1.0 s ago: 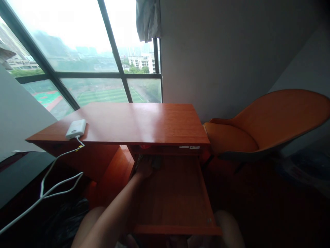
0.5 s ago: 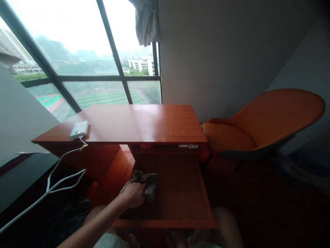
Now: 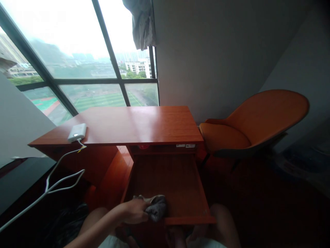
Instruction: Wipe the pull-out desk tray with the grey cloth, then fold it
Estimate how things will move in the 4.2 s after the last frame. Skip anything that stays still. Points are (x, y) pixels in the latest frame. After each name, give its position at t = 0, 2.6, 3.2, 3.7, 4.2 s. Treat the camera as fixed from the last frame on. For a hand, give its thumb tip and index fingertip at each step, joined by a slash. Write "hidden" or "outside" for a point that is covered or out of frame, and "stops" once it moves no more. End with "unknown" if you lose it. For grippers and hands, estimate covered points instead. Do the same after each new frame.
grey patterned cloth: (155, 207) (197, 199) (175, 177) (182, 177) (163, 163)
left hand: (145, 220)/(152, 216) (195, 211)/(201, 207) (174, 183)/(183, 172) (191, 196)/(193, 176) (165, 165)/(172, 154)

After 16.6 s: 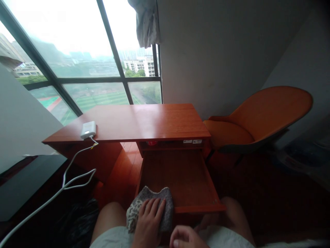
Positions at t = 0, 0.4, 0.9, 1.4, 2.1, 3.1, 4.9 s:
grey patterned cloth: (150, 207) (174, 207) (179, 207) (204, 206) (216, 180) (213, 182) hidden
left hand: (157, 226)/(166, 201) (194, 222)/(196, 202) (149, 214)/(154, 201) (136, 209)/(135, 199) (135, 209)/(135, 198) (135, 208)/(135, 199) (136, 194)/(137, 188)
right hand: (172, 245)/(171, 246) (181, 204)/(177, 195) (173, 227)/(169, 200) (209, 220)/(201, 202) (218, 178)/(213, 176) (209, 184)/(210, 179) unknown

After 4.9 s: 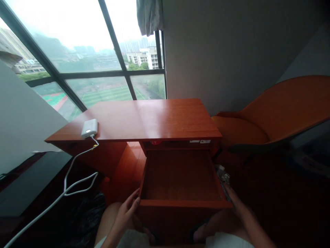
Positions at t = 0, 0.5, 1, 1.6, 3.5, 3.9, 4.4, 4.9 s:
grey patterned cloth: hidden hidden (226, 201) (170, 180) (167, 186) (172, 181) (180, 173) (160, 177)
wooden pull-out desk tray: (181, 177) (180, 173) (180, 166) (180, 166) stops
left hand: (139, 198)/(140, 190) (141, 189)/(142, 182) (144, 178)/(145, 173) (141, 176)/(145, 174) (145, 175)/(148, 174) stops

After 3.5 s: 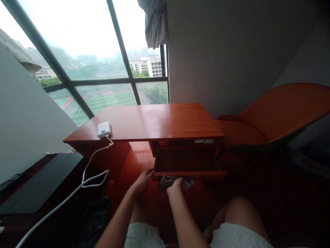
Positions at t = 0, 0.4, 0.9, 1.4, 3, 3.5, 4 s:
grey patterned cloth: (175, 183) (181, 176) (188, 168) (170, 173) hidden hidden (213, 181)

